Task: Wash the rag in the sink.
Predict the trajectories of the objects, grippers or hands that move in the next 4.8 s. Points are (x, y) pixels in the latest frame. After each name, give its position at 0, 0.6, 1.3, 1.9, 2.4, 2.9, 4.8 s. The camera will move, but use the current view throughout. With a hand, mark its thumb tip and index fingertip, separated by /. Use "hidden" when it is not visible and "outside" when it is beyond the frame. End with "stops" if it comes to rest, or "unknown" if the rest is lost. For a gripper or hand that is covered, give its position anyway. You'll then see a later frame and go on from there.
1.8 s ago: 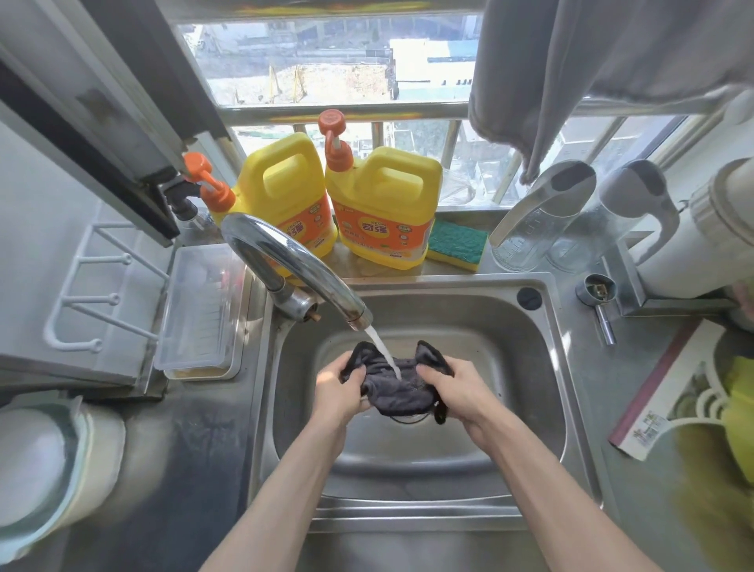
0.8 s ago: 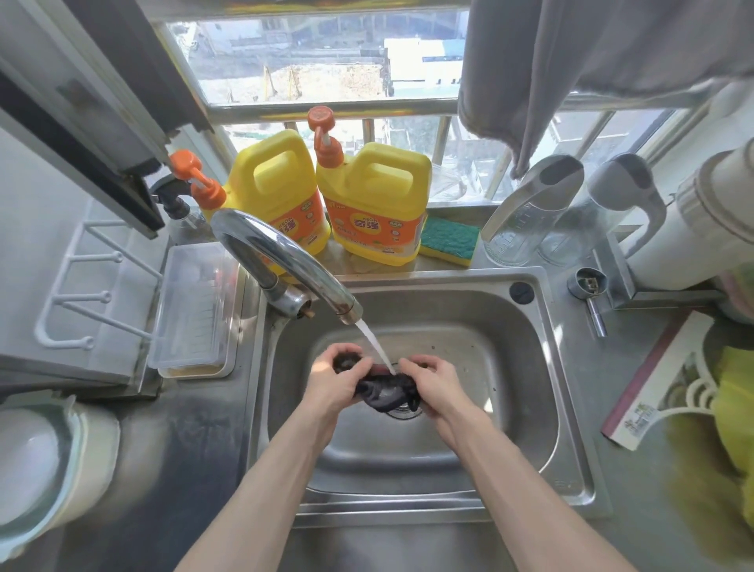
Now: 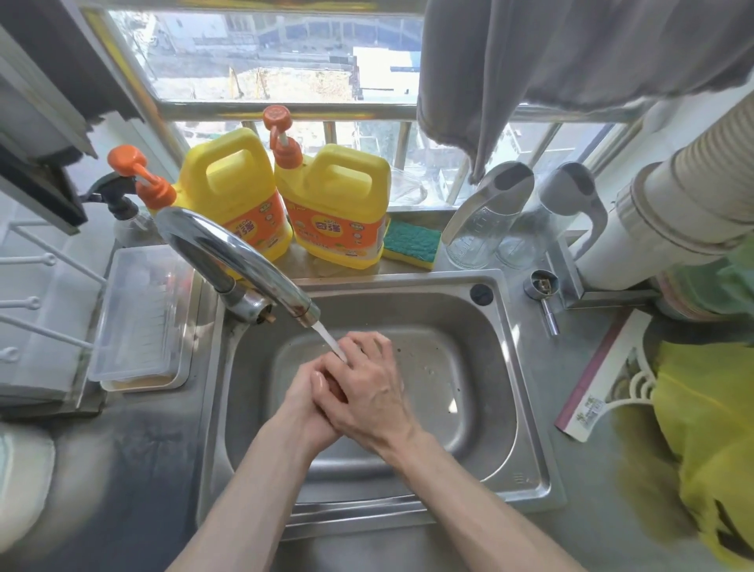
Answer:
dark grey and reddish-brown rag: (333, 382) (355, 422) (356, 364) (387, 373) (380, 374) (373, 362) (349, 425)
left hand: (344, 361)/(358, 357) (339, 367)/(366, 382) (319, 383)/(315, 348) (352, 377)/(356, 364) (360, 360)/(376, 363) (320, 335)/(344, 343) (345, 373)/(357, 379)
right hand: (321, 367)/(332, 373) (361, 339)/(347, 373) (369, 372)/(365, 362) (407, 337)/(392, 352) (403, 360)/(394, 334) (397, 338)/(391, 342) (351, 340)/(342, 383)

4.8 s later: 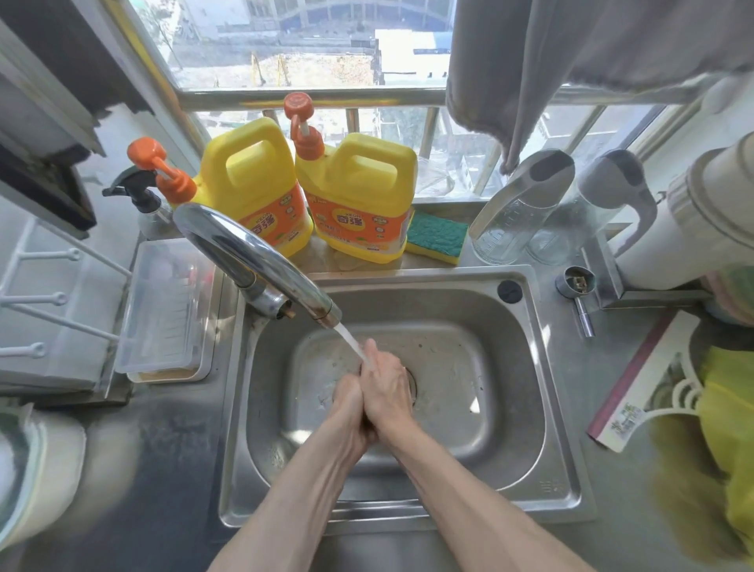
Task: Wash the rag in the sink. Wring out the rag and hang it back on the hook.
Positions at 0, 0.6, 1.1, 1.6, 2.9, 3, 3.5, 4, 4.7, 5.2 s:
dark grey and reddish-brown rag: (369, 425) (354, 377) (393, 370) (362, 382) (369, 379) (372, 382) (389, 377) (392, 407) (414, 348) (376, 416)
left hand: (365, 370)/(378, 378) (339, 371)/(336, 361) (348, 350)/(366, 350) (349, 394)/(340, 351) (285, 296)/(310, 314) (321, 313)/(333, 331) (361, 349)/(395, 358) (344, 360)/(392, 377) (334, 399)/(354, 401) (373, 348)/(408, 372)
right hand: (372, 337)/(362, 381) (366, 368)/(369, 357) (432, 345)/(414, 350) (373, 366)/(370, 360) (373, 330)/(356, 354) (370, 325)/(356, 353) (374, 373)/(374, 371) (370, 395)/(359, 398) (399, 326)/(411, 370) (379, 373)/(345, 386)

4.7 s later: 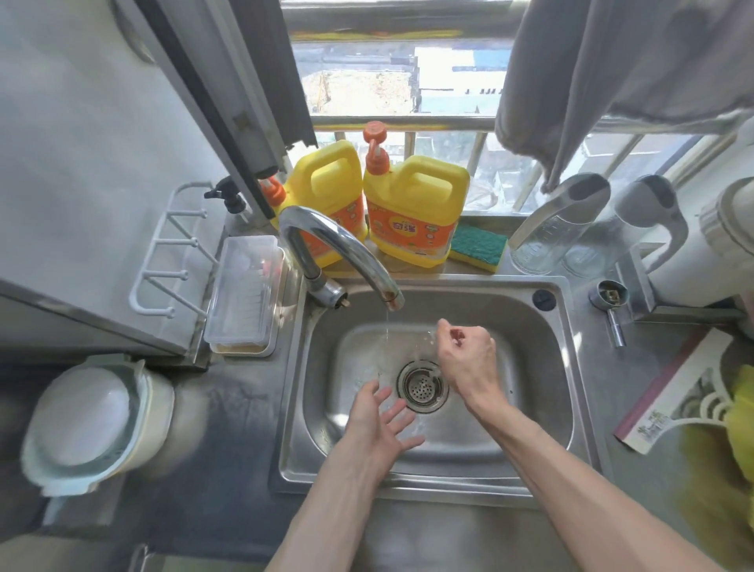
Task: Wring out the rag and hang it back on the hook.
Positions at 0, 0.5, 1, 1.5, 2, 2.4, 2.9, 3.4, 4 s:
dark grey and reddish-brown rag: (456, 341) (420, 396) (439, 380) (454, 333) (464, 332) (424, 387) (428, 385) (451, 395) (561, 413)
left hand: (381, 381)/(396, 387) (419, 338)/(449, 361) (378, 343)/(448, 368) (365, 369)/(368, 395) (384, 352)/(399, 356) (422, 332)/(432, 347) (421, 357)/(432, 394) (435, 335)/(455, 369) (584, 433)/(571, 379)
right hand: (442, 321)/(452, 359) (426, 358)/(394, 368) (410, 360)/(413, 379) (433, 319)/(457, 358) (450, 323)/(464, 356) (417, 361)/(396, 367) (450, 390)/(438, 384) (473, 368)/(465, 379) (542, 236)/(520, 290)

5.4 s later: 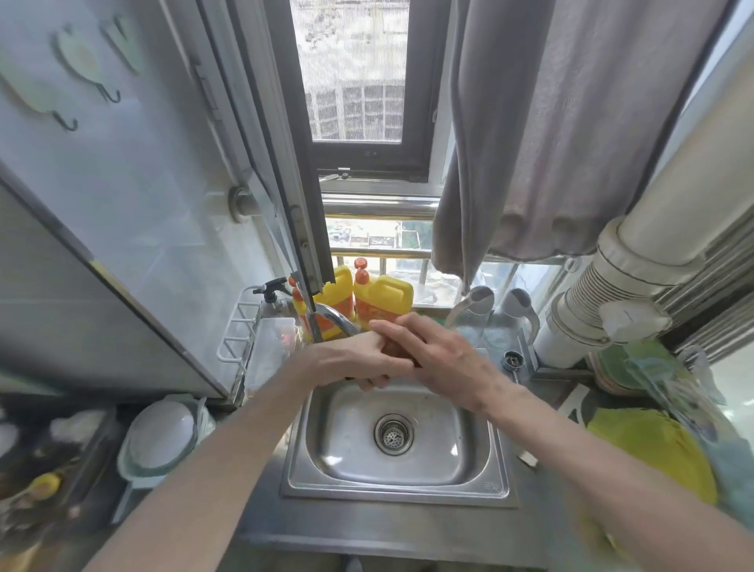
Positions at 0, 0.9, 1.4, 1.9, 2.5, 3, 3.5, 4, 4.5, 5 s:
dark grey and reddish-brown rag: (396, 348) (394, 346) (409, 368) (410, 355) (405, 357) (417, 364) (410, 369) (404, 370) (402, 378) (417, 354)
left hand: (423, 372)/(405, 372) (400, 302)/(407, 347) (400, 329)/(393, 383) (404, 332)/(412, 351) (403, 322)/(412, 360) (407, 324)/(400, 370) (400, 328)/(385, 370) (391, 371)/(393, 365) (378, 365)/(378, 354) (386, 315)/(398, 316)
right hand: (411, 354)/(375, 321) (394, 317)/(411, 342) (412, 340)/(419, 377) (412, 331)/(420, 345) (408, 326)/(428, 367) (416, 336)/(430, 372) (409, 341)/(411, 373) (407, 371)/(407, 350) (412, 337)/(406, 345) (415, 299)/(415, 315)

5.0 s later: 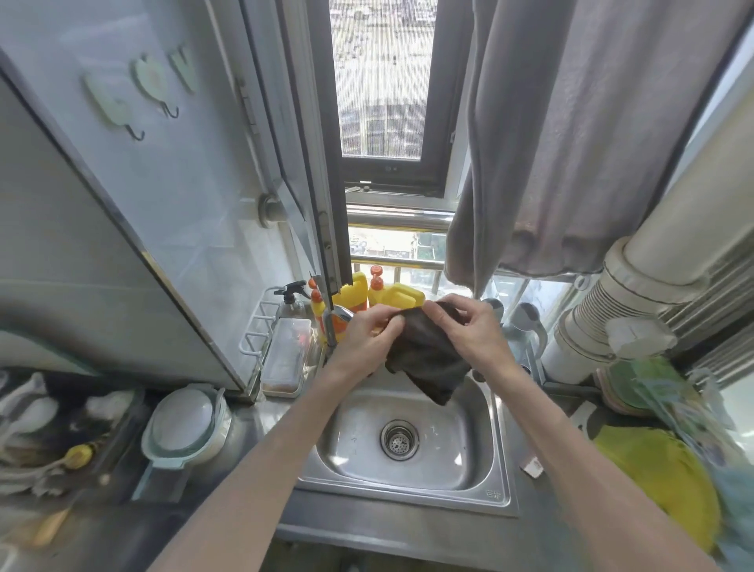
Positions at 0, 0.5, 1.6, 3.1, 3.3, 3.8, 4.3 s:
dark grey and reddish-brown rag: (424, 351) (393, 364) (275, 332) (182, 237) (209, 238) (209, 221) (232, 244)
left hand: (398, 315)/(409, 317) (366, 343)/(364, 354) (243, 276)/(257, 289) (148, 153)/(152, 155) (156, 148)/(163, 152) (159, 142)/(179, 154) (152, 131)/(184, 146)
right hand: (425, 301)/(425, 315) (457, 343)/(436, 339) (261, 256)/(250, 260) (155, 140)/(146, 144) (151, 137)/(146, 145) (158, 136)/(156, 146) (157, 134)/(156, 144)

